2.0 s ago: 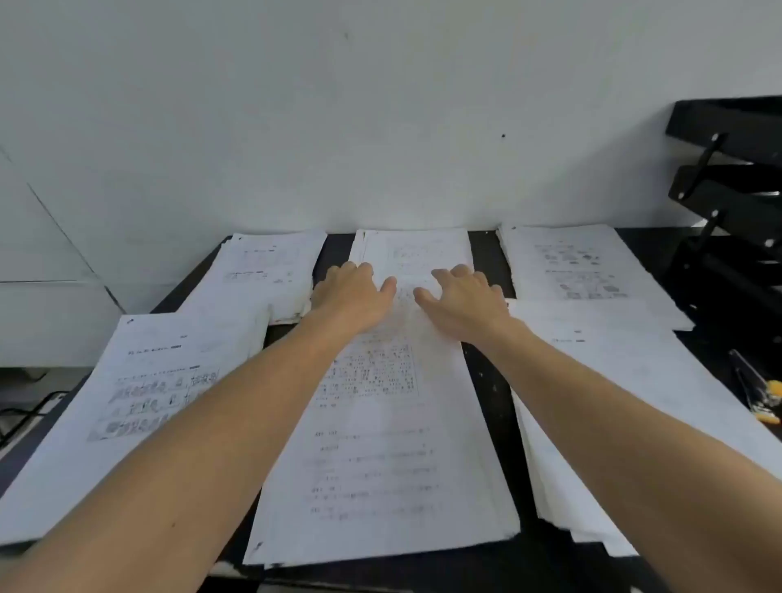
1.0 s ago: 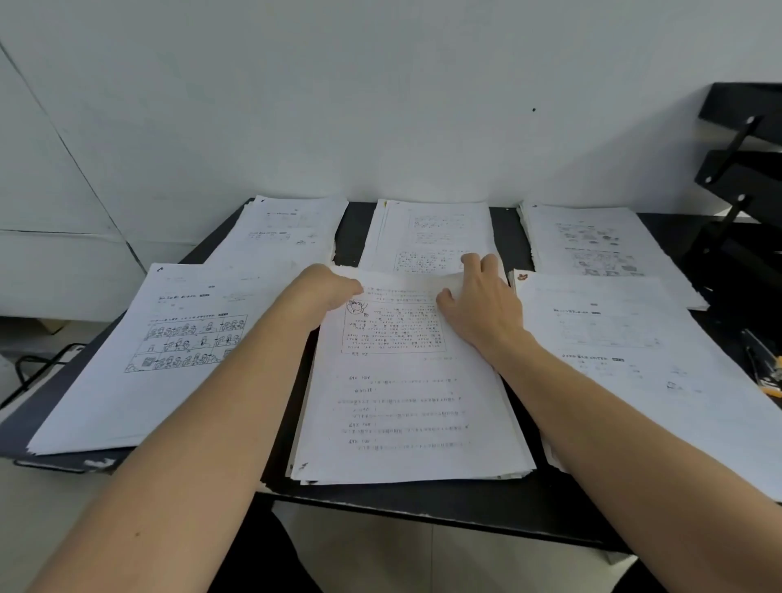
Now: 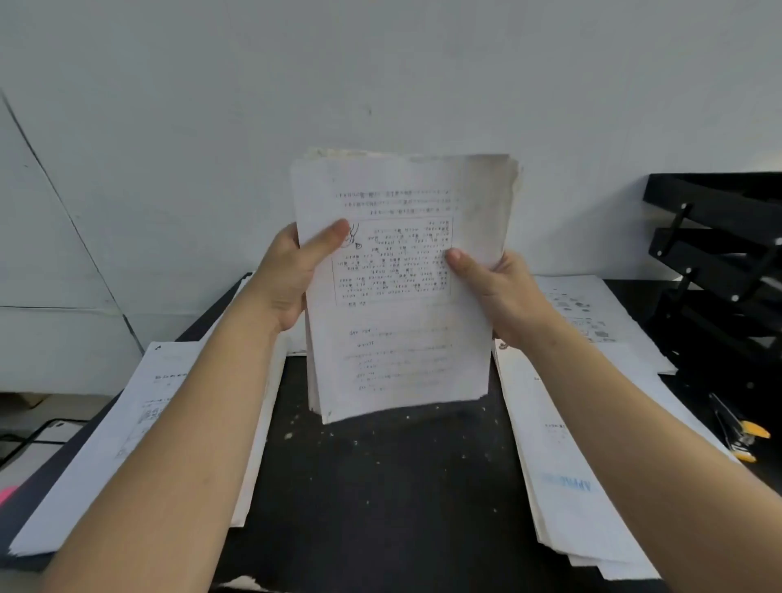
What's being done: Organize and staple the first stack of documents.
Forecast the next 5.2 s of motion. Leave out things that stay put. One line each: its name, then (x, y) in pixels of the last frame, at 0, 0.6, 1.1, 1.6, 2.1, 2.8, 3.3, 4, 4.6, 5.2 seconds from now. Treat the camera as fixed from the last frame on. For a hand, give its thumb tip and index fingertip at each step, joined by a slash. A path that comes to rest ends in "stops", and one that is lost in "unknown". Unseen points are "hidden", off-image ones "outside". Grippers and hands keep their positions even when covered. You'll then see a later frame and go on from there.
paper stack with boxed text and cartoon face: (403, 287) (404, 291) (404, 294) (402, 290) (400, 297) (399, 293) (400, 294) (405, 281) (399, 296) (433, 279)
left hand: (350, 226)/(356, 219) (368, 273)/(366, 262) (365, 269)/(366, 260) (358, 249)/(359, 240) (360, 228)/(361, 229) (354, 223)/(360, 223) (353, 222)/(357, 220) (369, 291)/(368, 277) (363, 267)/(364, 259) (394, 224)/(395, 222)
right hand: (450, 257)/(437, 254) (441, 280)/(434, 269) (439, 283)/(431, 272) (441, 260)/(448, 241) (295, 182)/(317, 144) (387, 183)/(408, 153) (439, 211)/(522, 147) (431, 298)/(427, 282) (433, 307)/(431, 292) (577, 311)/(571, 302)

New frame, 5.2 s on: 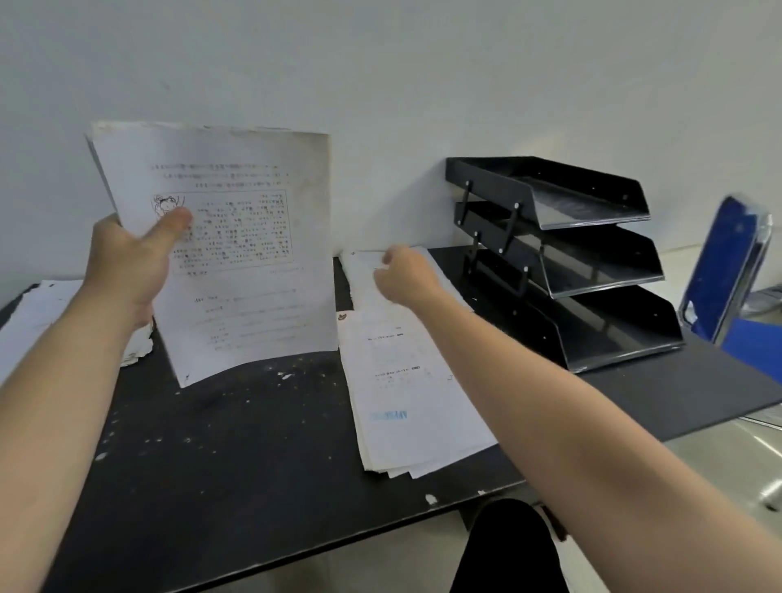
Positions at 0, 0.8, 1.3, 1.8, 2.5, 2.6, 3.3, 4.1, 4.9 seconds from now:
paper stack with boxed text and cartoon face: (232, 257) (271, 271) (215, 282) (193, 289) (189, 291) (190, 292) (193, 296) (204, 303) (205, 304)
small metal stapler with orange tips: (477, 327) (495, 329) (304, 169) (167, 91) outside outside outside outside outside
left hand: (186, 205)/(185, 203) (227, 216)/(227, 211) (151, 222)/(157, 222) (127, 236)/(137, 231) (118, 237)/(129, 233) (120, 236)/(130, 233) (122, 239)/(133, 237) (129, 242)/(143, 239) (130, 242)/(144, 237)
right hand: (388, 274)/(386, 268) (488, 314)/(490, 316) (334, 170)/(314, 171) (240, 87)/(216, 113) (83, 37)/(68, 68) (71, 44)/(67, 87) (38, 119)/(63, 106) (79, 199)/outside (46, 189)/(70, 144)

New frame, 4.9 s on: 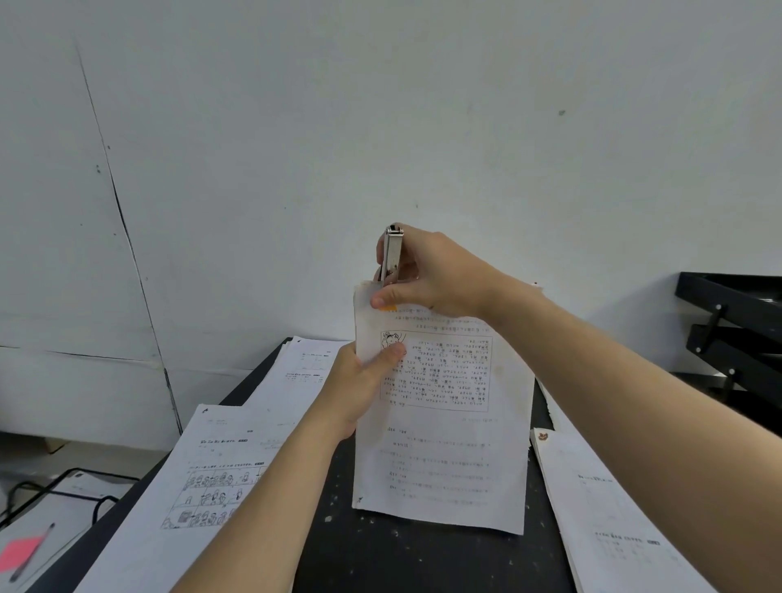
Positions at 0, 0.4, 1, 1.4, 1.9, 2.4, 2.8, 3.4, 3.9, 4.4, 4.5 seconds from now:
paper stack with boxed text and cartoon face: (444, 407) (440, 404) (431, 401) (436, 397) (436, 398) (433, 401) (436, 394) (423, 389) (424, 380) (455, 373) (464, 358)
small metal stapler with orange tips: (390, 263) (391, 264) (389, 268) (389, 264) (386, 267) (403, 266) (513, 214) (514, 430) (512, 486) stops
left hand: (400, 342)/(407, 337) (401, 342)/(404, 338) (391, 307)/(395, 296) (392, 300)/(398, 296) (391, 299)/(397, 301) (390, 332)/(400, 336) (382, 325)/(391, 322) (361, 314)/(374, 314) (353, 302)/(366, 300) (386, 301)/(395, 298) (401, 315)/(409, 308)
right hand: (372, 302)/(391, 269) (370, 301)/(392, 269) (368, 305)/(386, 276) (372, 283)/(388, 280) (372, 283)/(385, 284) (387, 274)/(399, 281) (500, 202)/(497, 216) (496, 427)/(519, 442) (495, 426)/(500, 436) (503, 382)/(494, 366) (511, 375)/(504, 360)

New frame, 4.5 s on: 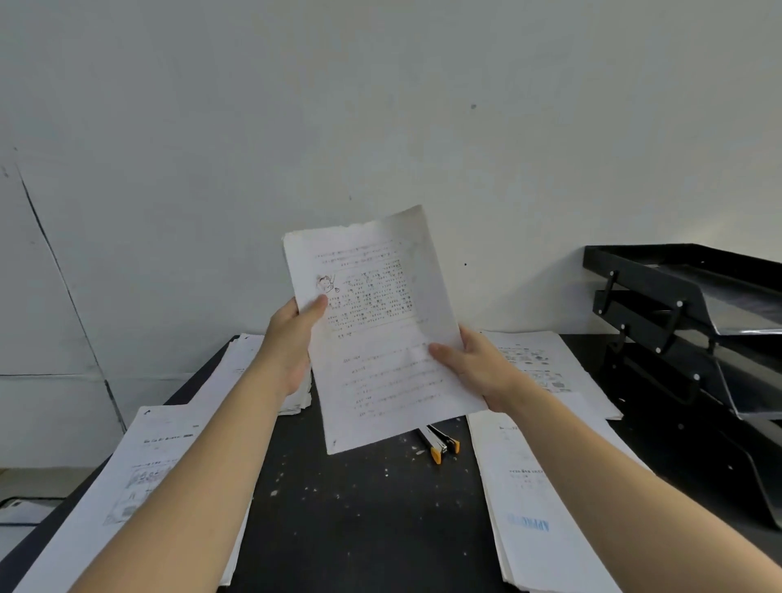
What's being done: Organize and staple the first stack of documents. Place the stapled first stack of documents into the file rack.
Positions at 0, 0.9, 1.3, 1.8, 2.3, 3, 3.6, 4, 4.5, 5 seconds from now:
paper stack with boxed text and cartoon face: (379, 330) (582, 277) (681, 222) (762, 190) (761, 259) (733, 252) (719, 294) stops
paper stack with blue stamp and brown corner mark: (544, 483) (544, 483) (544, 483) (544, 483) (544, 483) (544, 483) (544, 483) (544, 483) (562, 489) (563, 487)
left hand: (327, 298)/(336, 292) (508, 291)/(511, 262) (601, 246)/(606, 231) (692, 228)/(692, 238) (707, 281)/(704, 279) (679, 246)/(656, 255) (455, 294)/(446, 299) (471, 401)/(463, 405) (511, 431)/(481, 401) (503, 421)/(491, 417)
right hand: (430, 344)/(425, 332) (596, 284)/(587, 275) (707, 240)/(699, 230) outside/(769, 204) outside/(775, 262) (773, 264)/(764, 267) (515, 292)/(514, 295) (532, 412)/(541, 400) (562, 435)/(600, 429) (572, 448)/(601, 437)

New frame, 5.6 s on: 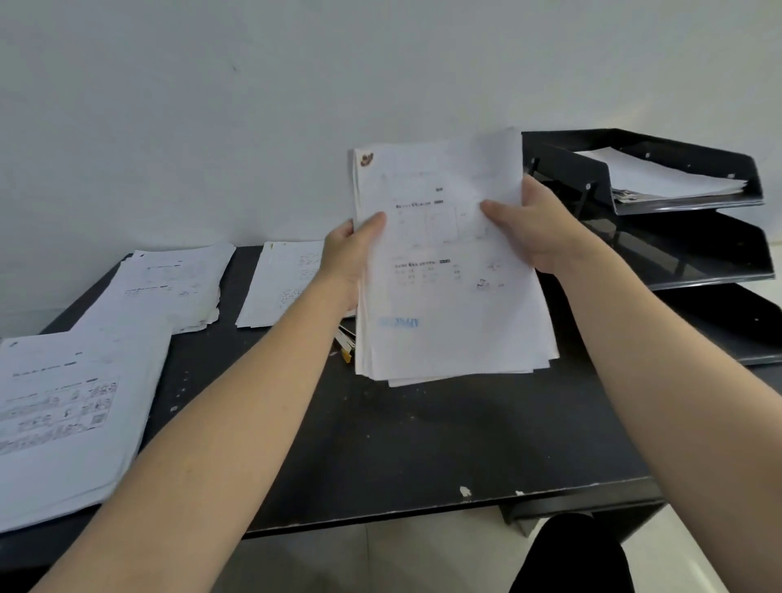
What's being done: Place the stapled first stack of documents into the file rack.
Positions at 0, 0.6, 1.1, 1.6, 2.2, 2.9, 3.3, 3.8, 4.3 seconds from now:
paper stack with blue stamp and brown corner mark: (446, 259) (254, 237) (253, 262) (265, 264) (255, 272) (247, 277) (251, 273) (264, 275) (263, 265)
left hand: (386, 220)/(388, 225) (163, 201)/(170, 196) (176, 239)/(184, 233) (203, 245)/(203, 235) (182, 199)/(183, 198) (180, 203)/(180, 205) (180, 195)/(184, 190) (215, 270)/(213, 254) (219, 270)/(212, 253)
right hand: (480, 207)/(485, 190) (288, 230)/(286, 224) (280, 268)/(278, 254) (299, 264)/(297, 256) (177, 114)/(189, 45) (113, 163)/(132, 94) (225, 172)/(248, 104) (290, 293)/(290, 273) (288, 285)/(289, 270)

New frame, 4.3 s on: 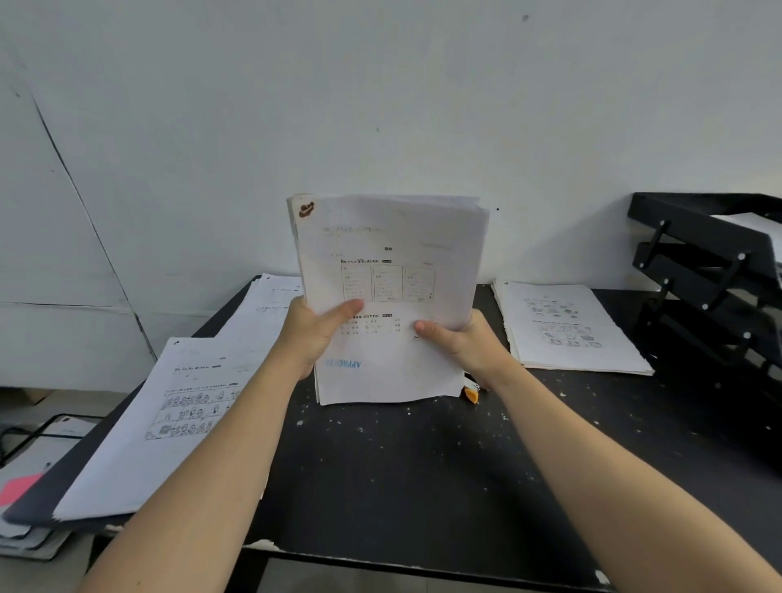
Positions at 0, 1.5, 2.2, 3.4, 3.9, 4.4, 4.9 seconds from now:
paper stack with blue stamp and brown corner mark: (389, 301) (381, 319) (413, 321) (435, 325) (436, 326) stops
small metal stapler with orange tips: (470, 390) (471, 349) (400, 93) (402, 166) (396, 147) (396, 179) (395, 168)
left hand: (361, 303)/(357, 287) (330, 262)/(337, 259) (368, 259)/(376, 255) (387, 262)/(395, 258) stops
right hand: (417, 323)/(415, 309) (456, 349)/(470, 362) (393, 80)/(387, 115) (387, 185)/(383, 114) (382, 187)/(390, 109) (394, 242)/(389, 175) (387, 226)/(391, 180)

